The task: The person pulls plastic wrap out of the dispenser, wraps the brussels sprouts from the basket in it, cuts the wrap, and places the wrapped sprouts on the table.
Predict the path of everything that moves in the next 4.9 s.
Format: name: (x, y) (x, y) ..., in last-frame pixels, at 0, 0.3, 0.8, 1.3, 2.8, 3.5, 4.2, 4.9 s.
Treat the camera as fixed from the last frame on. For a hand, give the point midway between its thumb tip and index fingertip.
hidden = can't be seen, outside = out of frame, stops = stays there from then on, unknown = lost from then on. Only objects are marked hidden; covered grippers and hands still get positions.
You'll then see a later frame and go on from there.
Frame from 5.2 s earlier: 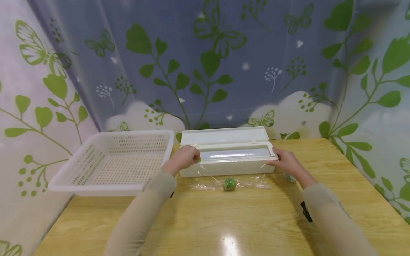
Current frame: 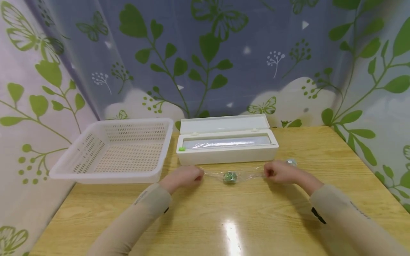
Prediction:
green brussels sprout: (230, 177) (230, 177) (230, 177) (231, 176) (231, 162) (230, 159) (226, 185) (224, 187)
clear plastic wrap sheet: (233, 176) (232, 176) (231, 178) (231, 176) (230, 162) (231, 163) (227, 191) (224, 190)
left hand: (199, 178) (197, 178) (219, 170) (228, 178) (228, 175) (225, 159) (223, 184) (221, 179)
right hand: (265, 175) (263, 174) (243, 169) (230, 175) (231, 164) (232, 160) (231, 184) (225, 185)

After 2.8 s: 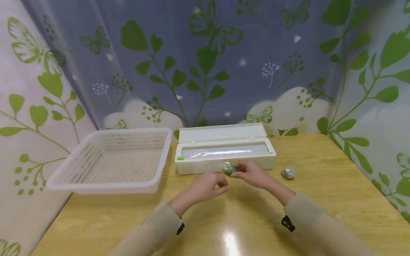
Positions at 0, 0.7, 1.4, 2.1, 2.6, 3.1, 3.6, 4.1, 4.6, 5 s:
green brussels sprout: (229, 169) (229, 166) (225, 193) (223, 195) (225, 194) stops
clear plastic wrap sheet: (229, 169) (229, 170) (225, 200) (223, 198) (229, 203) (228, 194) (225, 188) (227, 189) (227, 188) (227, 185)
left hand: (227, 183) (223, 166) (222, 191) (220, 187) (220, 186) (221, 185) (222, 184) (223, 186) stops
right hand: (229, 171) (230, 167) (230, 192) (224, 193) (224, 191) (225, 184) (225, 185) (226, 186) (225, 183) (228, 183)

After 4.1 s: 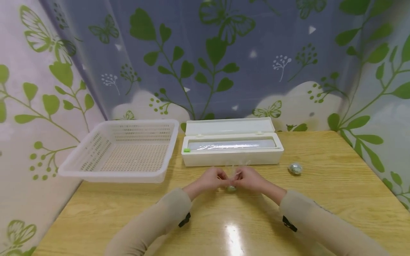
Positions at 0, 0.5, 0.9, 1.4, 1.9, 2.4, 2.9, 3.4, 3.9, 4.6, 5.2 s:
clear plastic wrap sheet: (233, 183) (232, 183) (233, 179) (234, 178) (235, 176) (236, 177) (235, 182) (235, 186) (235, 186) (247, 201) (236, 196)

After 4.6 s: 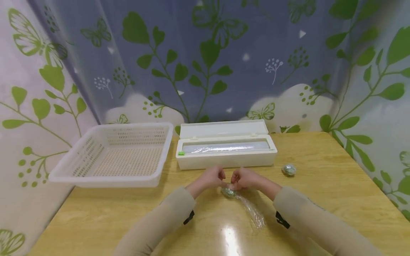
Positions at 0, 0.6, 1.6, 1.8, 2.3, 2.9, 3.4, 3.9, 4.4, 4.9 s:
green brussels sprout: (229, 191) (227, 182) (226, 178) (227, 181) (226, 185) (224, 183) (226, 185) (228, 189) (228, 191) (228, 193)
clear plastic wrap sheet: (242, 203) (231, 198) (227, 188) (227, 189) (225, 191) (224, 185) (226, 185) (228, 189) (228, 191) (228, 193)
left hand: (226, 181) (224, 180) (223, 173) (224, 176) (222, 180) (220, 175) (222, 183) (224, 188) stops
right hand: (231, 183) (226, 181) (227, 176) (228, 174) (225, 181) (224, 179) (225, 180) (227, 189) (226, 189) (225, 186)

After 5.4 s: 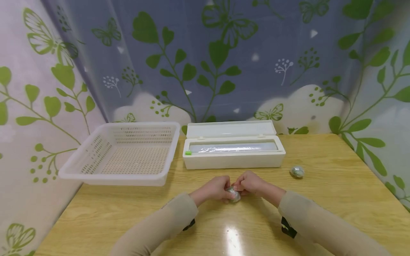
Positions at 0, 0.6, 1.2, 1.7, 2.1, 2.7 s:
green brussels sprout: (234, 195) (235, 191) (233, 189) (233, 189) (247, 188) (302, 185)
clear plastic wrap sheet: (234, 195) (235, 191) (233, 189) (233, 189) (247, 188) (302, 185)
left hand: (231, 190) (231, 186) (230, 189) (229, 189) (230, 180) (203, 179)
right hand: (232, 186) (232, 181) (235, 189) (236, 189) (248, 186) (299, 184)

